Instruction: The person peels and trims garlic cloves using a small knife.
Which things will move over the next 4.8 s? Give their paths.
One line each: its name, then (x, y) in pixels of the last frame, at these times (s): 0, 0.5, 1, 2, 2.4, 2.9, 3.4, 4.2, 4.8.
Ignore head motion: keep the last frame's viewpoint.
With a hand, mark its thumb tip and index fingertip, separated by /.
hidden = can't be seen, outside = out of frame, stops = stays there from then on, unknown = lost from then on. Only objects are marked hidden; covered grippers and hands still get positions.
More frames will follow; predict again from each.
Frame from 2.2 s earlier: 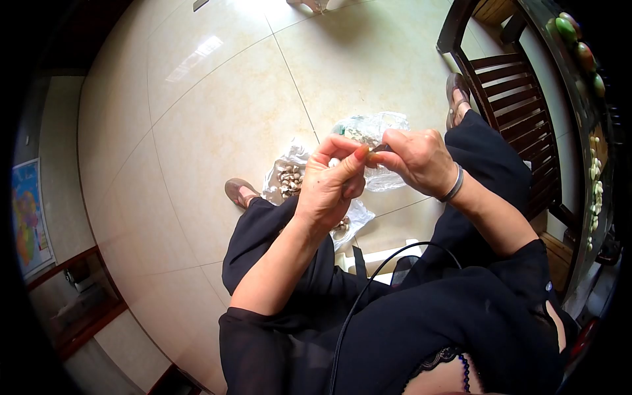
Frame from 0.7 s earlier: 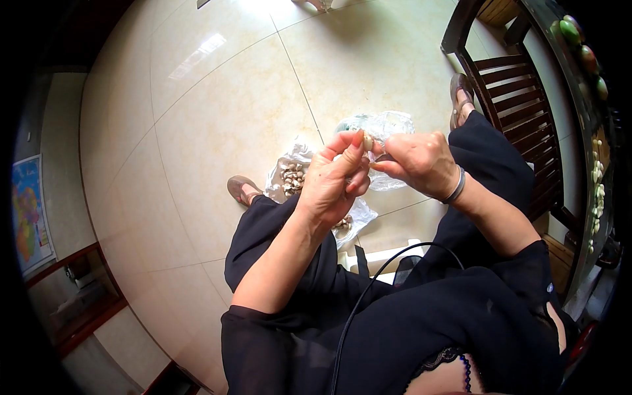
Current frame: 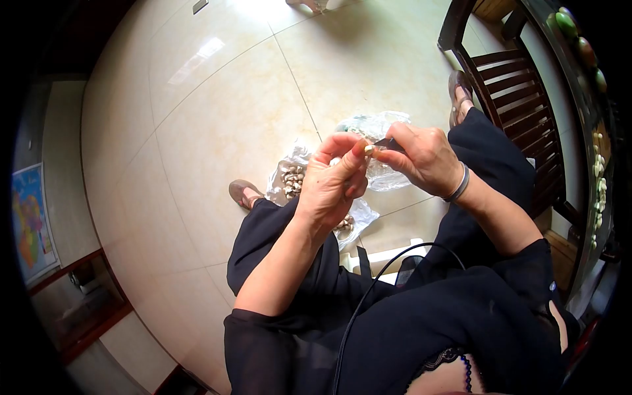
small dark-handled knife: (388, 144) (389, 147) (387, 149) (391, 139) (393, 142) (384, 159) (409, 141) (411, 139) (405, 137)
left hand: (354, 148)/(360, 143) (358, 149)/(360, 148) (361, 149)/(363, 150) (370, 155)/(372, 141) (366, 150)/(368, 139) (351, 142)/(363, 143) (357, 148)/(363, 145) (356, 147)/(366, 149) (351, 144)/(358, 140)
right hand: (376, 159)/(399, 146) (376, 164)/(398, 149) (378, 165)/(399, 152) (379, 149)/(401, 144) (379, 155)/(406, 144) (373, 170)/(398, 155) (375, 162)/(378, 142) (388, 150)/(382, 148) (381, 155)/(377, 145)

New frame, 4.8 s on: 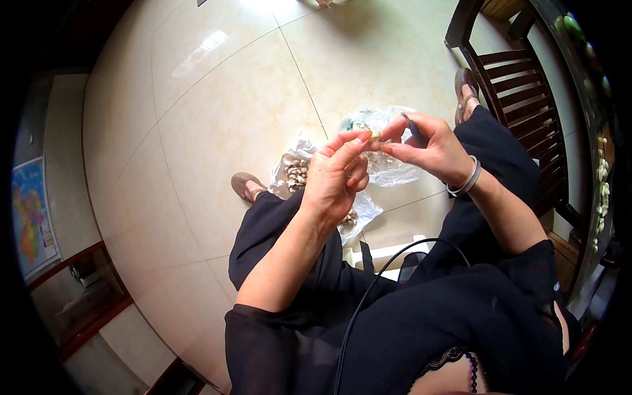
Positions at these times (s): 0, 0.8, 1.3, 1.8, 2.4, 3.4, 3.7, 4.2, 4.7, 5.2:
small dark-handled knife: (415, 131) (418, 131) (418, 131) (418, 130) (420, 131) (407, 129) (403, 135) (402, 140) (411, 128) (435, 101)
small garlic clove: (373, 136) (381, 142) (382, 145) (381, 145) (384, 144) (372, 138) (368, 138) (373, 145) (371, 143) hidden
left hand: (360, 137)/(367, 133) (370, 147)/(377, 144) (371, 146)/(377, 146) (371, 144)/(377, 142) (383, 151)/(381, 144) (360, 135)/(373, 144) (359, 133)/(368, 148) (367, 138)/(371, 152) (366, 139)/(370, 152) (369, 135)/(370, 158)
right hand: (390, 149)/(386, 139) (393, 147)/(389, 140) (393, 151)/(390, 143) (394, 144)/(391, 140) (394, 148)/(395, 145) (391, 136)/(399, 133) (389, 142)/(389, 132) (378, 150)/(388, 144) (386, 135)/(393, 131) (430, 106)/(429, 87)

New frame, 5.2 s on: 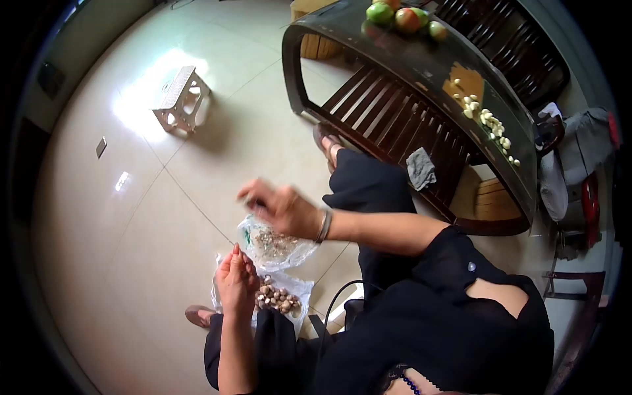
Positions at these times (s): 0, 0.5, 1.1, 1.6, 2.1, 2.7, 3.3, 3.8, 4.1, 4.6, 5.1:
small dark-handled knife: (254, 202) (456, 75) (262, 241) (256, 256) (254, 237) (255, 239) (254, 233) (252, 236) (255, 238) (245, 251) (247, 255)
plump garlic clove: hidden hidden (244, 268) (245, 266) (240, 259) (232, 253) (235, 256) (234, 258) (237, 255) (232, 262) (238, 262)
garlic clove with papery skin: hidden hidden (246, 278) hidden hidden (221, 277) stops
left hand: (233, 248)/(243, 263) (243, 251)/(253, 260) (217, 245)/(248, 244) (229, 250)/(254, 252) (224, 260)/(236, 248) (231, 258)/(231, 254) (236, 261)/(233, 258) (227, 260)/(236, 250) (227, 260)/(236, 251) (222, 259)/(234, 257) (229, 260)/(236, 261)
right hand: (254, 208)/(243, 197) (453, 78)/(458, 71) (264, 248)/(266, 237) (256, 265)/(244, 259) (243, 253)/(242, 251) (242, 252)/(238, 249) (242, 252)/(240, 249) (242, 258)/(232, 245) (245, 258)/(237, 248) (244, 266)/(246, 248) (244, 270)/(254, 248)

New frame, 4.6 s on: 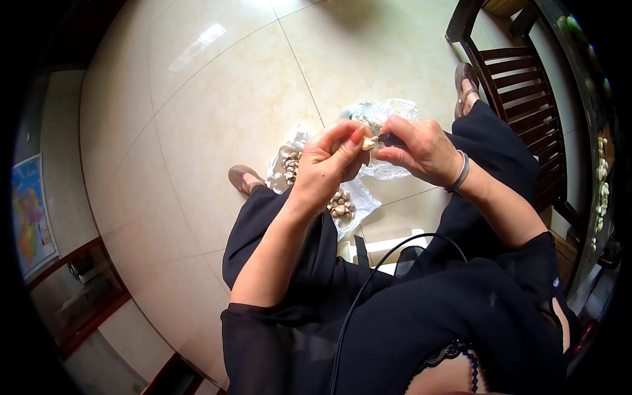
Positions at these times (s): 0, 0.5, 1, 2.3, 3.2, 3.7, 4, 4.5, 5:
small dark-handled knife: (388, 139) (387, 144) (383, 143) (397, 125) (399, 128) (395, 141) (397, 131) (392, 130) (402, 136)
plump garlic clove: (367, 143) (373, 147) (372, 146) (377, 132) (371, 129) (368, 138) (363, 127) (359, 127) (374, 138)
garlic clove with papery skin: (338, 149) (337, 149) (336, 149) (342, 152) (339, 146) (333, 143) (327, 142) (323, 145) (339, 148)
left hand: (359, 133)/(371, 139) (366, 138)/(372, 144) (363, 135)/(368, 144) (374, 139)/(378, 129) (366, 131)/(374, 126) (362, 131)/(377, 134) (350, 126)/(363, 120) (350, 132)/(356, 117) (368, 137)/(369, 128)
right hand: (378, 156)/(388, 136) (375, 160)/(397, 141) (373, 159)/(400, 143) (382, 133)/(404, 125) (383, 135)/(407, 129) (382, 149)/(404, 137) (386, 139)/(405, 131) (384, 141)/(400, 132) (382, 147)/(388, 141)

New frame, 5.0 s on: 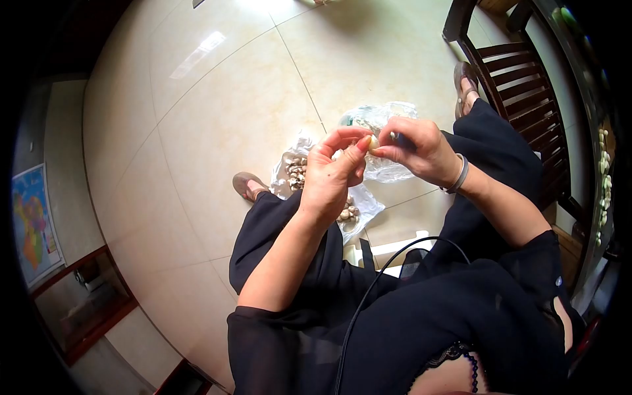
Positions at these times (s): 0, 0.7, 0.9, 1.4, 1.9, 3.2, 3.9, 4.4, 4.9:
small dark-handled knife: (400, 139) (410, 125) (412, 133) (416, 126) (406, 138) (394, 129) (521, 51) hidden (388, 143)
plump garlic clove: (372, 142) (371, 139) (374, 141) (380, 147) (375, 145) (373, 150) hidden hidden (600, 127)
left hand: (366, 141)/(367, 133) (358, 140)/(365, 134) (362, 139)/(365, 138) (373, 142)/(380, 148) (364, 138)/(380, 152) (367, 140)/(378, 153) (361, 139)/(360, 166) (387, 151)/(392, 163) (377, 148)/(383, 168)
right hand: (380, 151)/(387, 145) (389, 132)/(397, 129) (384, 150)/(388, 128) (388, 130)/(390, 132) (381, 146)/(387, 136) (387, 136)/(395, 134) (511, 47)/(513, 41) unknown

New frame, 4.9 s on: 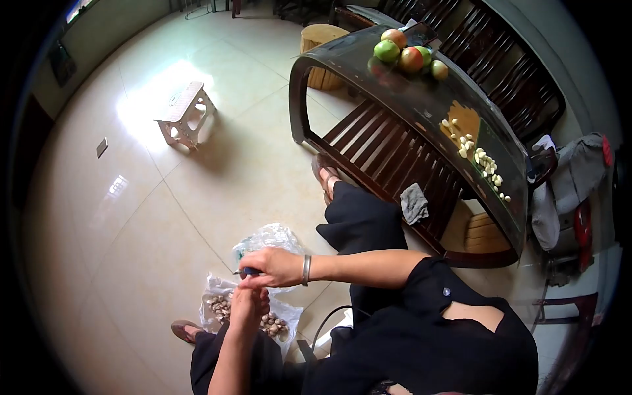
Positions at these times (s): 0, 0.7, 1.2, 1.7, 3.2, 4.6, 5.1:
small dark-handled knife: (249, 272) (255, 256) (256, 256) (258, 255) (251, 250) (250, 270) (295, 246)
garlic clove with papery skin: hidden hidden (240, 278) (238, 273) (237, 264) (241, 276) (241, 279)
left hand: (249, 276)/(261, 287) (231, 270)/(254, 273) (235, 275)/(242, 274) (226, 272)/(236, 272) (233, 273)/(238, 262) (236, 272)/(246, 278) (232, 273)/(242, 286)
right hand: (244, 287)/(250, 275) (248, 274)/(245, 261) (245, 277)/(245, 267) (246, 270)/(244, 263) (244, 260)/(246, 253) (247, 283)/(259, 264) (247, 289)/(258, 270)

